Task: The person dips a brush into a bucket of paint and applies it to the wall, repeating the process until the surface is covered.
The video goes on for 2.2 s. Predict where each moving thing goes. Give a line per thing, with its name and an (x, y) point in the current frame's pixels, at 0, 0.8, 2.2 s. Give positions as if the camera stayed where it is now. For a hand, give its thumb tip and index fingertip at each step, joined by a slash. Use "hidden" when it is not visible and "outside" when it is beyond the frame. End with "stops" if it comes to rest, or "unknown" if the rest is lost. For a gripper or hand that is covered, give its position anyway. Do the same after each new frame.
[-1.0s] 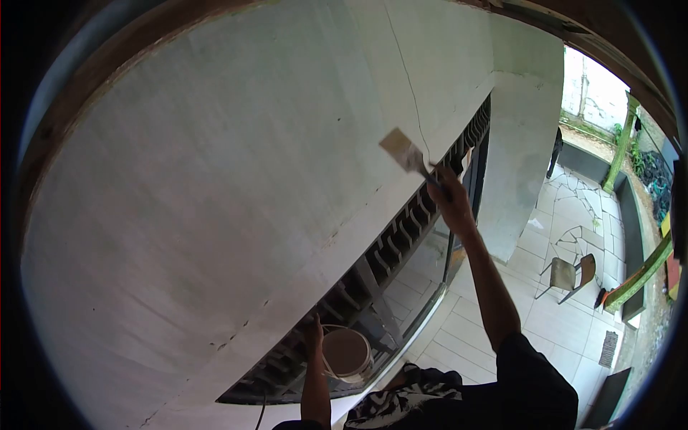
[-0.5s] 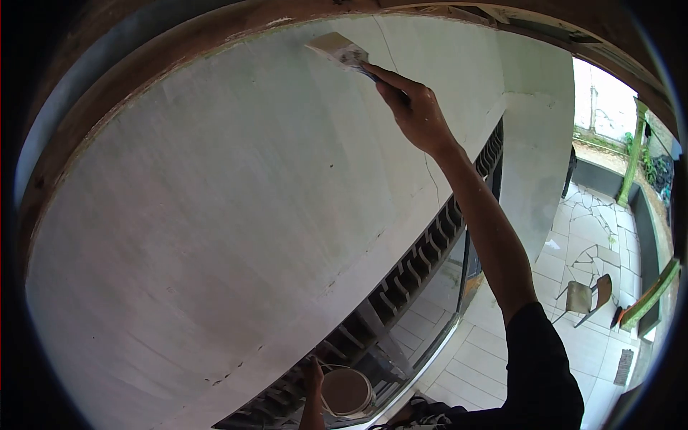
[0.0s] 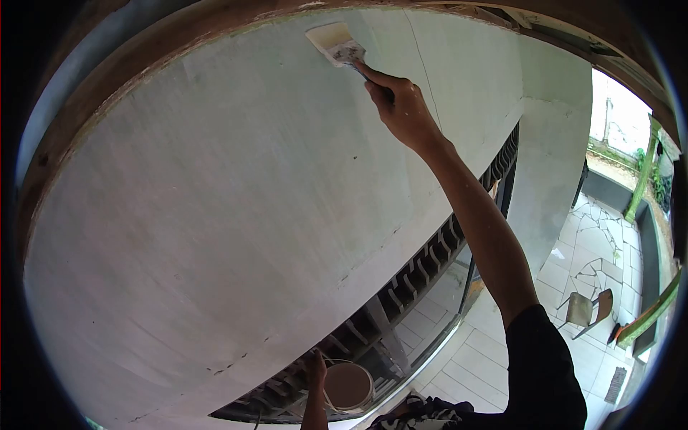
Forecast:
wide paintbrush: (348, 55) (396, 194) (324, 48)
right hand: (376, 86)/(360, 67) (418, 223)/(408, 204) (348, 80)/(336, 56)

